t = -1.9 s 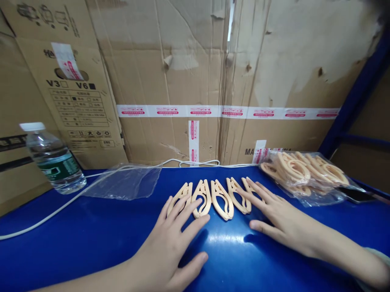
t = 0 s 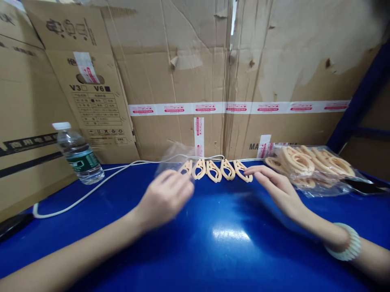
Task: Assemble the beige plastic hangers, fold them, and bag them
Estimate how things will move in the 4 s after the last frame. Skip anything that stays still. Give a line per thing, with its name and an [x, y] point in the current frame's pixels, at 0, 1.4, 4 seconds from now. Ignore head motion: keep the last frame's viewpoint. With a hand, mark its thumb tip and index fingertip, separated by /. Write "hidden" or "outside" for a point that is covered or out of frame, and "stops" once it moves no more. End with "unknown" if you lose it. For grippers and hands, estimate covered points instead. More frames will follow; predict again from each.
beige folded plastic hanger: [243, 171] [243, 171] [257, 263]
clear plastic bag: [177, 165] [233, 229] [238, 220]
left hand: [176, 183]/[180, 182] [210, 253]/[233, 246] [210, 258]/[227, 230]
right hand: [253, 176]/[244, 179] [238, 208]/[224, 188] outside

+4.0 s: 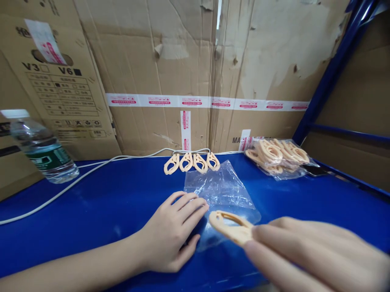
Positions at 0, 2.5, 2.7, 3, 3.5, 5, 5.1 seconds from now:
beige folded plastic hanger: [200, 163] [200, 163] [200, 163] [200, 163] [200, 163] [237, 233] [226, 226]
beige folded plastic hanger: [213, 161] [239, 216] [216, 234] [195, 193] [192, 187] stops
beige folded plastic hanger: [235, 229] [219, 187] stops
clear plastic bag: [221, 201] [216, 210] [216, 209] [212, 203] [212, 210] stops
right hand: [268, 273]/[242, 253] [274, 235]/[261, 223] [243, 265]/[225, 264] [203, 227]/[201, 225] [218, 199]/[210, 208] [266, 250]/[251, 244] [243, 248]/[229, 249]

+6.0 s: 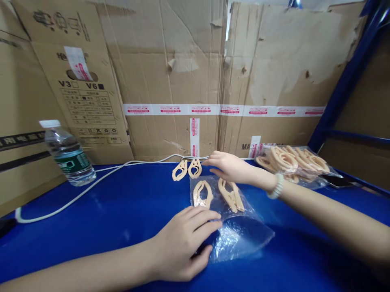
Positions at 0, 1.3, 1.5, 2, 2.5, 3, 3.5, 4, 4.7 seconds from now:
beige folded plastic hanger: [180, 170] [180, 170] [180, 170] [180, 170] [180, 170] [178, 172] [201, 170] [238, 234] [226, 192]
beige folded plastic hanger: [195, 169] [250, 236] [228, 219] [204, 191] stops
left hand: [209, 246]/[226, 229] [203, 229]/[221, 214] [202, 227]/[220, 210] [199, 228]/[220, 211] [202, 232]/[217, 232] [200, 232]/[214, 234] [203, 232]/[217, 229] [201, 227]/[219, 212] [199, 230]/[217, 228]
right hand: [211, 170]/[204, 170] [305, 263]/[275, 244] [242, 266]/[229, 255] [211, 224]/[207, 220] [207, 170]/[194, 172] [190, 170]/[180, 167] [221, 168]/[212, 165] [264, 262]/[244, 269] [246, 208]/[235, 209]

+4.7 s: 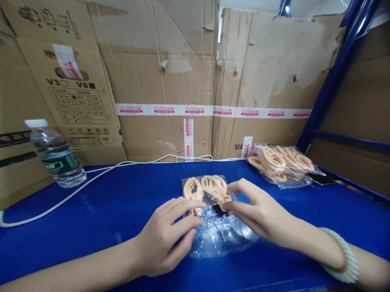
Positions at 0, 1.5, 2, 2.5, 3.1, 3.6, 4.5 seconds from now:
beige folded plastic hanger: [214, 191] [212, 206] [210, 207] [210, 210] hidden hidden hidden
beige folded plastic hanger: [193, 195] [189, 219] [187, 220] [189, 220] [165, 212] hidden hidden
beige folded plastic hanger: [221, 187] [225, 207] [223, 207] [225, 211] hidden hidden hidden
beige folded plastic hanger: [193, 198] [187, 223] [186, 224] [188, 224] hidden hidden hidden
beige folded plastic hanger: [222, 192] [226, 211] [224, 211] [226, 214] hidden hidden hidden
clear plastic bag: [216, 217] [212, 219] [209, 220] [211, 222] [180, 210] [125, 180] [119, 175]
left hand: [188, 228]/[205, 226] [176, 234]/[183, 230] unknown
right hand: [233, 206]/[224, 207] [238, 218]/[240, 226] [242, 243]/[235, 226] [245, 226]/[238, 232] [212, 170]/[211, 178] [146, 161]/[150, 159] [207, 184]/[200, 186]

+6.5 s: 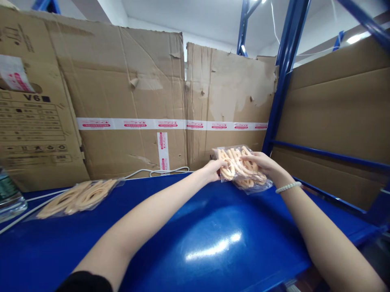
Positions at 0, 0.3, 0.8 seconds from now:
clear pack of beige hangers: [235, 162] [183, 181] [154, 215]
left hand: [231, 157]/[232, 159] [185, 182]/[184, 176] [138, 228]/[159, 212]
right hand: [238, 155]/[238, 158] [192, 180]/[194, 175] [198, 181]/[194, 175]

